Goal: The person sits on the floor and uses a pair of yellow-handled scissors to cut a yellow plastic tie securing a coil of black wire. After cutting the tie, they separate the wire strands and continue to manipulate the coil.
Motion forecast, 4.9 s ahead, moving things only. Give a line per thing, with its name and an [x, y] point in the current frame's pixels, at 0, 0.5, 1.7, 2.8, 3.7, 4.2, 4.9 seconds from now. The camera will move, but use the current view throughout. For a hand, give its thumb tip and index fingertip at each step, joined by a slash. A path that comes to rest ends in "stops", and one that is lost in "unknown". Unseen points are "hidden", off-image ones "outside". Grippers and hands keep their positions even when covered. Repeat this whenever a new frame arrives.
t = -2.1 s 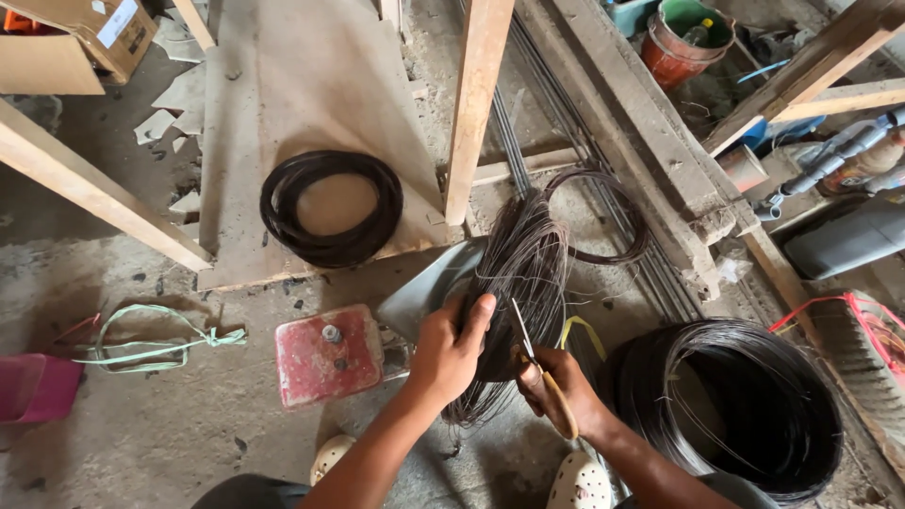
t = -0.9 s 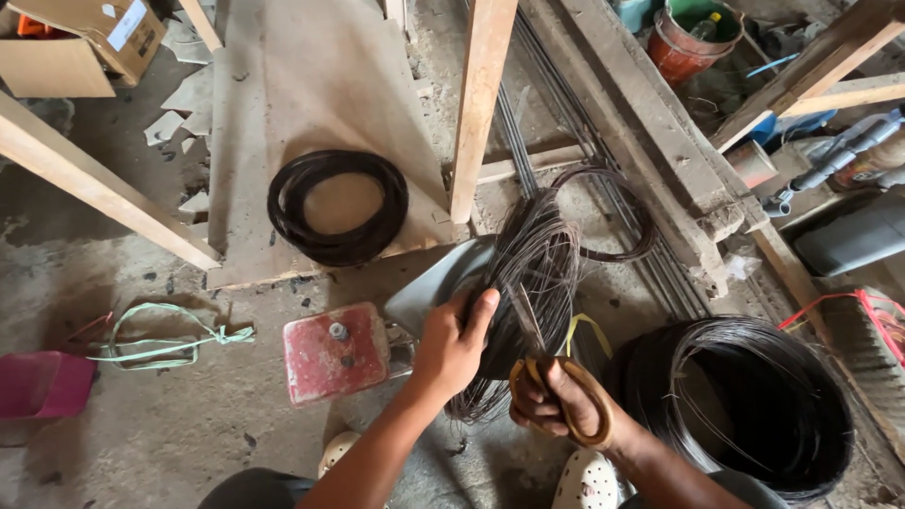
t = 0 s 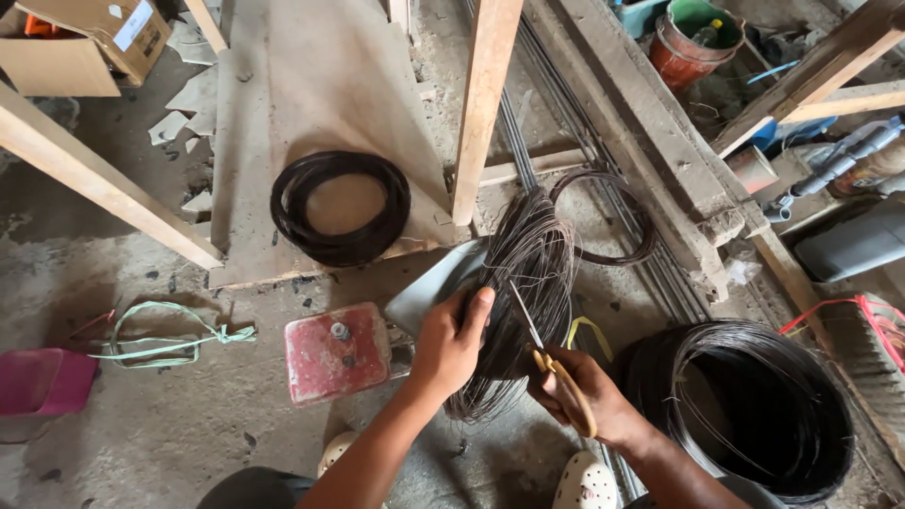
right hand: [543, 381]/[531, 385] [553, 366]/[523, 392] [577, 368]/[538, 403] [569, 364]/[524, 405] [565, 369]/[529, 409] [536, 383]/[538, 381] [553, 372]/[552, 383]

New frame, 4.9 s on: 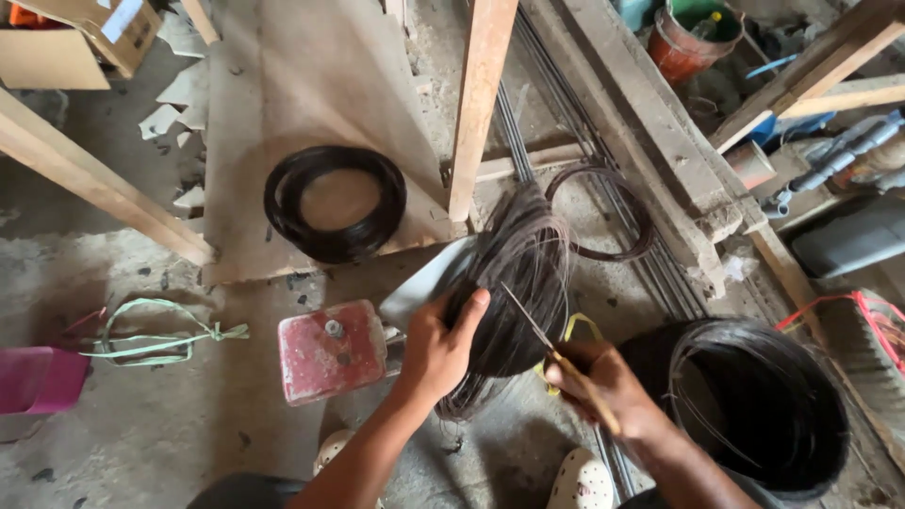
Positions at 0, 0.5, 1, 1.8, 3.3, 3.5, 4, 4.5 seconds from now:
yellow-handled scissors: [557, 358] [555, 345] [554, 348] [554, 334] [553, 358] [544, 360] [548, 331] [548, 356]
left hand: [483, 299]/[478, 330] [482, 296]/[479, 326] [477, 293]/[472, 322] [483, 297]/[484, 322] [483, 295]/[481, 318] [481, 294]/[478, 321] [480, 291]/[477, 322] [483, 290]/[480, 310]
right hand: [548, 371]/[547, 381] [534, 375]/[554, 369] [549, 359]/[554, 386] [533, 350]/[567, 333] [579, 363]/[561, 411] [579, 368]/[551, 413] [532, 346]/[560, 333] [574, 354]/[554, 407]

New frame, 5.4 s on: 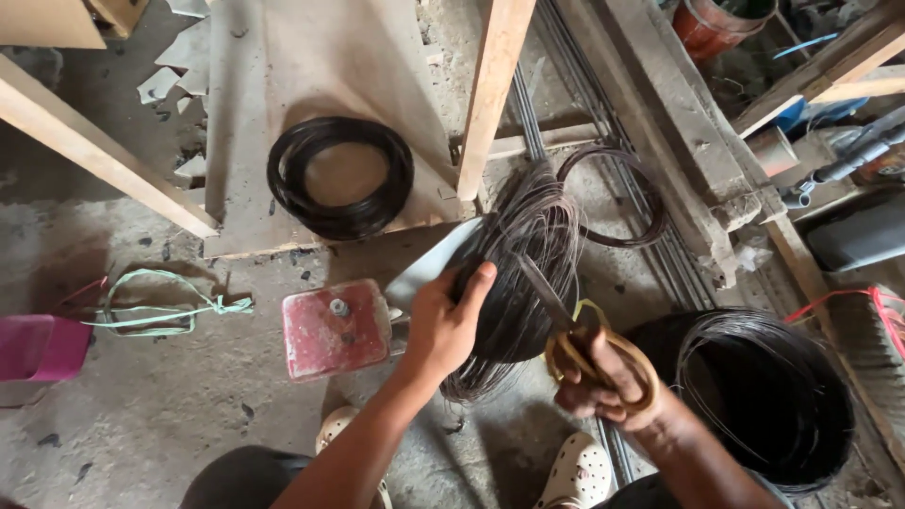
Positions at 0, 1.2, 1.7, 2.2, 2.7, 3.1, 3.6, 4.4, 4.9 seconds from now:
yellow-handled scissors: [573, 334] [563, 350] [555, 313] [556, 340] [553, 321] [566, 337] [566, 321] [569, 326] [575, 341]
left hand: [488, 273]/[482, 303] [493, 275]/[495, 295] [491, 269]/[487, 289] [491, 269]/[485, 300] [491, 270]/[487, 303] [493, 271]/[493, 297] [497, 272]/[502, 289] [492, 274]/[484, 307] [497, 276]/[501, 284]
right hand: [600, 333]/[577, 382] [594, 348]/[571, 402] [538, 332]/[564, 316] [588, 342]/[560, 384] [536, 334]/[560, 321] [611, 326]/[577, 397] [553, 327]/[580, 317] [548, 348]/[581, 349] [614, 341]/[584, 401]

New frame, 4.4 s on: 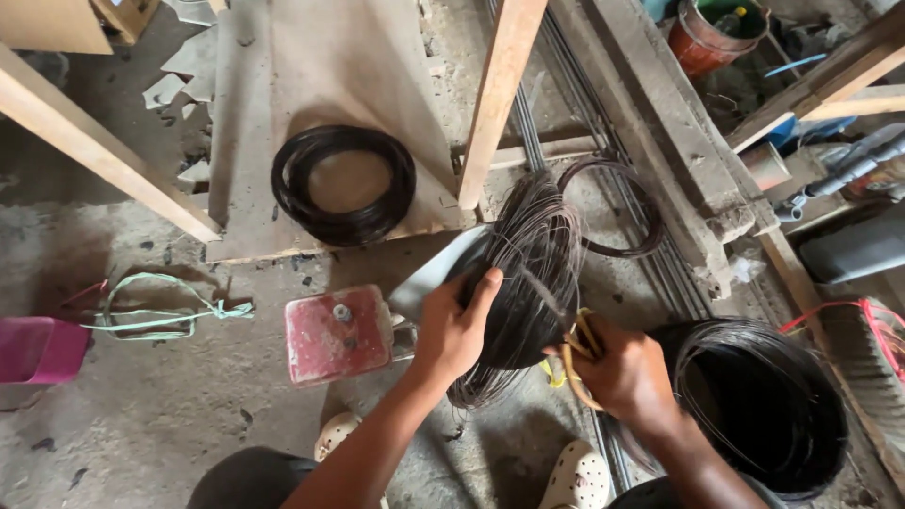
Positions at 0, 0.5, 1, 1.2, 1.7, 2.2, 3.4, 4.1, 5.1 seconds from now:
yellow-handled scissors: [571, 332] [576, 347] [577, 331] [570, 330] [571, 353] [566, 342] [559, 323] [555, 311] [551, 312]
left hand: [497, 280]/[488, 313] [502, 282]/[504, 291] [500, 279]/[498, 306] [502, 281]/[502, 303] [497, 280]/[483, 318] [499, 286]/[492, 315] [510, 286]/[497, 325] [508, 284]/[500, 310] [514, 282]/[507, 306]
right hand: [550, 354]/[582, 356] [616, 347]/[587, 406] [559, 351]/[579, 330] [553, 339]/[582, 331] [584, 366]/[546, 380] [562, 347]/[544, 369] [533, 331]/[532, 310] [534, 310]/[530, 334] [515, 319]/[529, 354]

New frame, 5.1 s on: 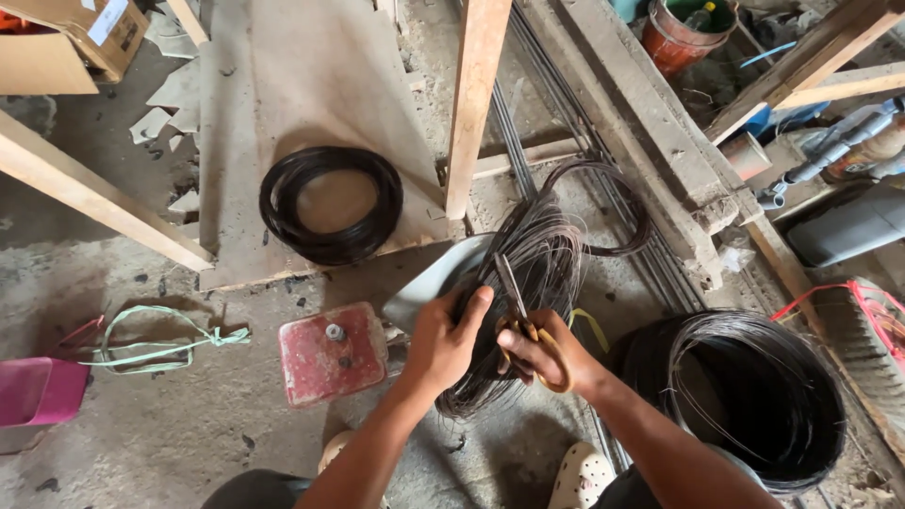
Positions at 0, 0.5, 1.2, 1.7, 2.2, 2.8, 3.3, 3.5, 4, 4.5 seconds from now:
yellow-handled scissors: [522, 322] [594, 299] [517, 176] [455, 78] [615, 430] [505, 425] [475, 426] stops
loose coil of black wire: [511, 301] [508, 297] [484, 233] [503, 326] [511, 306] [520, 308] [516, 305] [517, 312] [517, 310] [518, 305]
left hand: [490, 293]/[487, 317] [484, 294]/[475, 311] [487, 325]/[479, 326] [486, 298]/[459, 321] [482, 299]/[455, 317] [509, 306]/[474, 314] [468, 288]/[476, 328] [476, 294]/[482, 334] [483, 300]/[483, 319] [490, 300]/[477, 308]
right hand: [492, 330]/[510, 364] [554, 290]/[564, 312] [339, 213]/[338, 152] [413, 84]/[452, 20] [595, 478]/[624, 446] [511, 433]/[508, 407] [536, 324]/[541, 295] [515, 318]/[524, 292] [519, 324]/[528, 321] [510, 321]/[520, 321]

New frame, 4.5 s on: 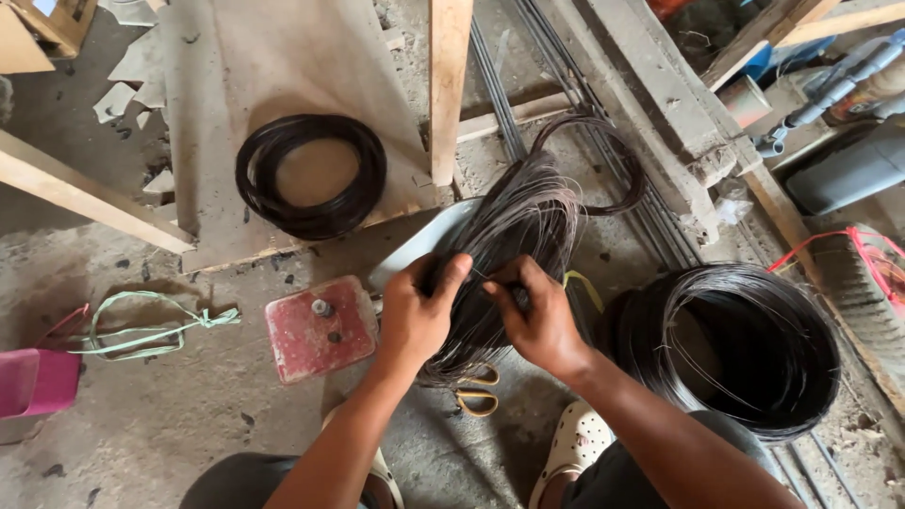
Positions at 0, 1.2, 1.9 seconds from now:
left hand: [467, 262]/[457, 272] [468, 272]/[478, 275] [473, 270]/[477, 287]
right hand: [490, 283]/[500, 282] [493, 287]/[465, 245] [480, 272]/[467, 253]

